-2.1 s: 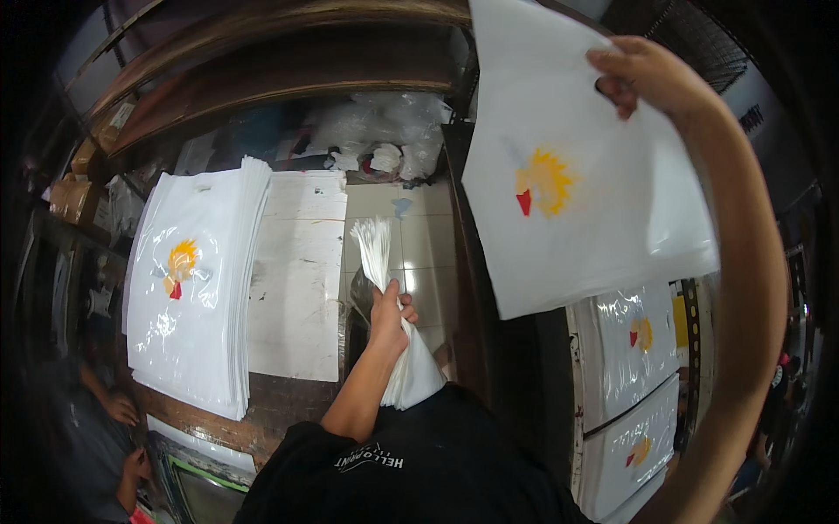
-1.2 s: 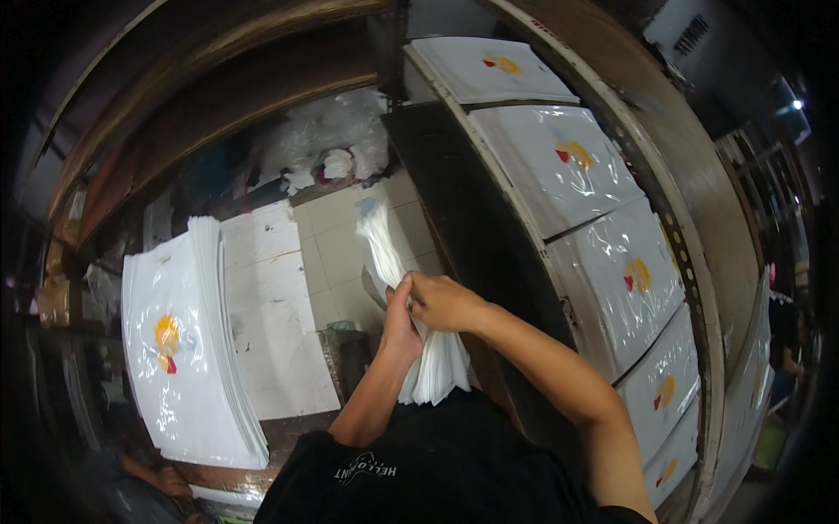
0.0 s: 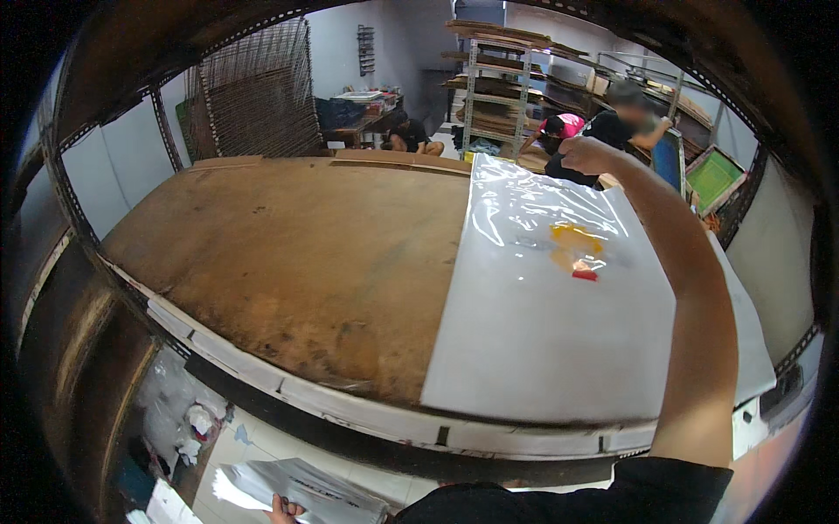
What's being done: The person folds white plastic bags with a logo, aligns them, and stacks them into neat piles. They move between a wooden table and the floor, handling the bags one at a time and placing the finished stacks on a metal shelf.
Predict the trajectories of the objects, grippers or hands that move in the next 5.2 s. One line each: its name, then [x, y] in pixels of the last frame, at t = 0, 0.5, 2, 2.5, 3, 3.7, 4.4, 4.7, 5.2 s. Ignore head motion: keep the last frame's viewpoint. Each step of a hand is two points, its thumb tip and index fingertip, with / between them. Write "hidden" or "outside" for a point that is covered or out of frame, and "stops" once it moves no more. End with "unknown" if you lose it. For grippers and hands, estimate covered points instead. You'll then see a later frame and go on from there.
thick bundle of white printed plastic bags: [308, 493] [364, 512] outside outside outside outside outside outside outside
few white bags with yellow logo: [557, 291] [540, 297] hidden hidden outside [280, 496] hidden hidden hidden
left hand: [274, 495]/[282, 495] [323, 504]/[326, 505] [370, 523]/[356, 519] outside outside outside outside [372, 519]/[376, 518] outside/[378, 522]
right hand: [563, 166]/[562, 156] [554, 193]/[547, 182] unknown

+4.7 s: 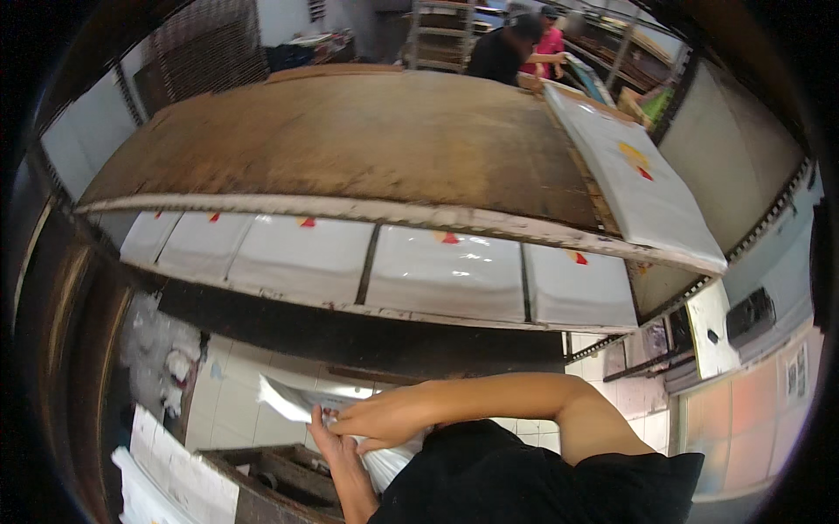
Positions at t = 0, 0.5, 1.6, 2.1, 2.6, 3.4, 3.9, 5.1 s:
thick bundle of white printed plastic bags: [347, 422] [355, 425] hidden hidden hidden [404, 429] [365, 461] [241, 419]
few white bags with yellow logo: [638, 177] [638, 177] [598, 209] [594, 208] [605, 203] hidden hidden [224, 376]
right hand: [360, 448]/[339, 429] [653, 120]/[643, 111] [602, 126]/[592, 116] [602, 128]/[592, 108] [608, 122]/[604, 109] unknown

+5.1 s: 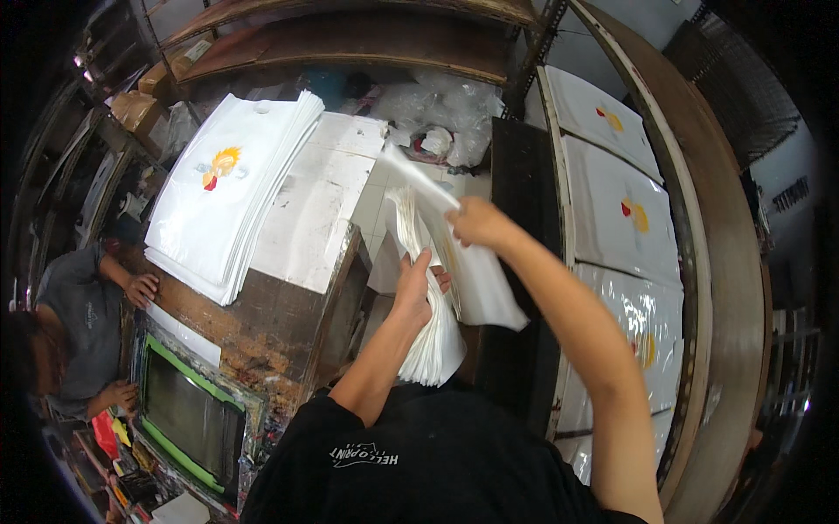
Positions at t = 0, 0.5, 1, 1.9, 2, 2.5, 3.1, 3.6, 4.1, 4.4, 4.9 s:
thick bundle of white printed plastic bags: [419, 291] [444, 208] [447, 133] [402, 123] [391, 121] [341, 133] [292, 161] [310, 173] [317, 178] [326, 183] [332, 186]
left hand: [428, 247]/[422, 251] [456, 175]/[433, 186] [464, 144]/[449, 134] [422, 113]/[419, 117] [413, 114]/[410, 118] [338, 131]/[336, 130] [312, 158]/[310, 154] [336, 182]/[322, 180] [340, 199]/[333, 200] [361, 195]/[364, 199] [366, 199]/[365, 201]
right hand: [448, 214]/[455, 219] [451, 207]/[454, 203] [476, 116]/[455, 97] [426, 101]/[425, 104] [415, 101]/[414, 104] [333, 119]/[334, 124] [313, 143]/[311, 144] [336, 156]/[334, 159] [351, 168]/[350, 169] [362, 173]/[362, 173] [376, 180]/[372, 182]

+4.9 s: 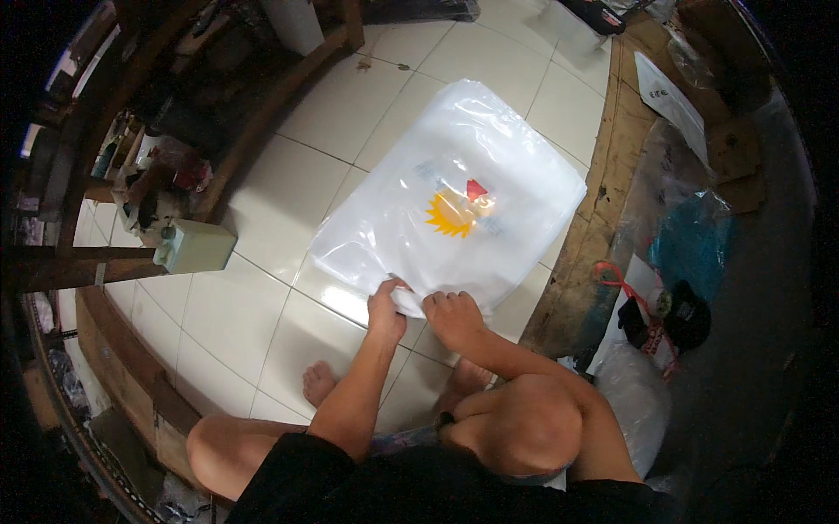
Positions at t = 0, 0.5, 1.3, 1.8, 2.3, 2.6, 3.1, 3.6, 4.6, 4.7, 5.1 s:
thick bundle of white printed plastic bags: [452, 203] [416, 249] [409, 253] [418, 249] [410, 248] [409, 257] [407, 258] [404, 257] stops
left hand: [394, 282]/[396, 278] [335, 317]/[339, 316] [300, 240]/[279, 233] [384, 176]/[367, 163] [289, 256]/[264, 262] [331, 328]/[320, 340] [336, 333]/[314, 343] [337, 339]/[311, 349] [396, 297]/[354, 288] [389, 305]/[346, 295] [384, 301]/[342, 288]
right hand: [433, 320]/[434, 306] [493, 175]/[506, 157] [527, 280]/[527, 285] [499, 264]/[503, 263] [529, 216]/[554, 201] [472, 168]/[483, 165] [465, 170]/[473, 158] [452, 234]/[439, 194] [461, 229]/[447, 192] [462, 229]/[448, 192] [424, 197]/[404, 160]

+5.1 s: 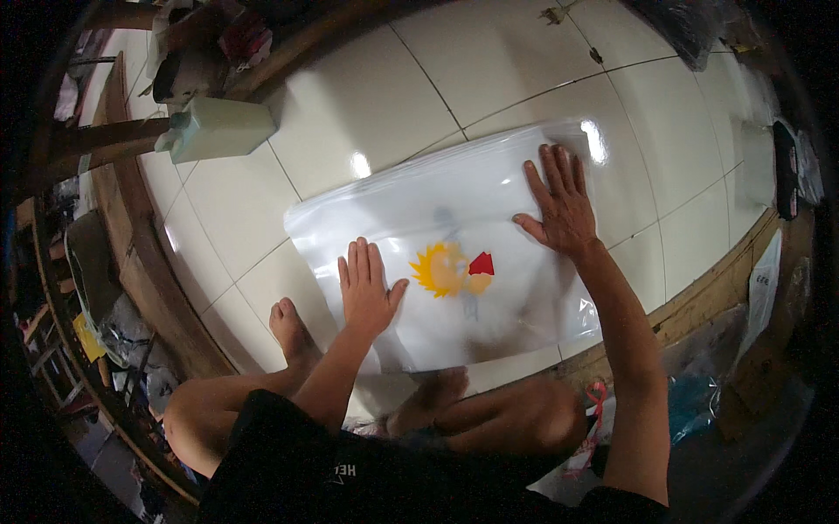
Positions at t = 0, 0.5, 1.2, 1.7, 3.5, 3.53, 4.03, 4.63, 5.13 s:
thick bundle of white printed plastic bags: [452, 255] [452, 246] [452, 252] [453, 251] [444, 264] [444, 262] [405, 271] [420, 270] [379, 285]
left hand: [404, 282]/[370, 246] [520, 231]/[500, 180] [408, 238]/[377, 201] [448, 263]/[422, 224] [344, 287]/[351, 285] [346, 286]/[354, 284] [345, 279]/[353, 286] [359, 282]/[360, 294] [358, 291]/[355, 271]
right hand: [514, 218]/[525, 165] [509, 218]/[517, 163] [526, 286]/[539, 242] [518, 316]/[531, 275] [573, 234]/[583, 212] [573, 234]/[583, 212] [458, 278]/[481, 250] [498, 258]/[526, 236] [401, 281]/[435, 241]

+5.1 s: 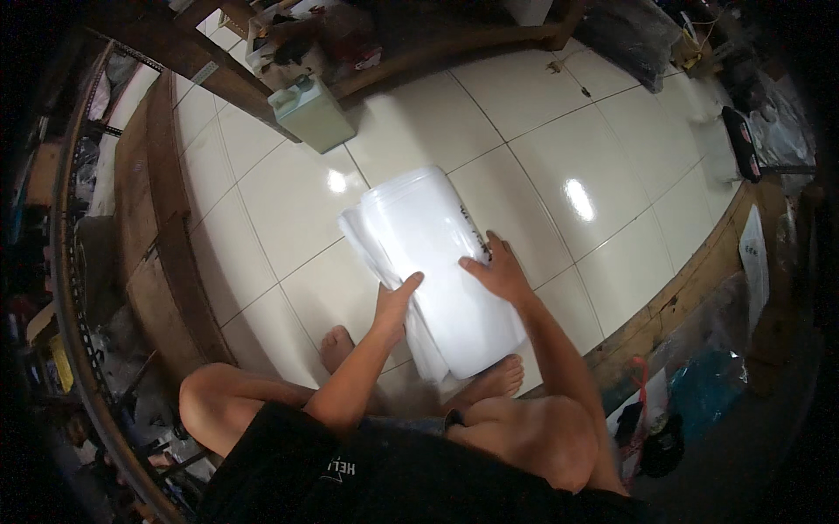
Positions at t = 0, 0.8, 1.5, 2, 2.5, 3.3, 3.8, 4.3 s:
thick bundle of white printed plastic bags: [435, 275] [511, 198] [504, 184] [476, 185] [496, 182] [500, 191] [501, 202] [508, 212]
left hand: [419, 274]/[408, 269] [475, 255]/[463, 230] [451, 243]/[434, 201] [455, 250]/[443, 204] [461, 251]/[455, 199] [452, 258]/[449, 209] [450, 257]/[449, 210] [459, 266]/[463, 228]
right hand: [460, 263]/[485, 230] [564, 251]/[559, 212] [358, 276]/[370, 119] [415, 272]/[442, 105] [400, 285]/[420, 104] [418, 281]/[440, 98] [447, 122]/[482, 33] [519, 153]/[554, 57]

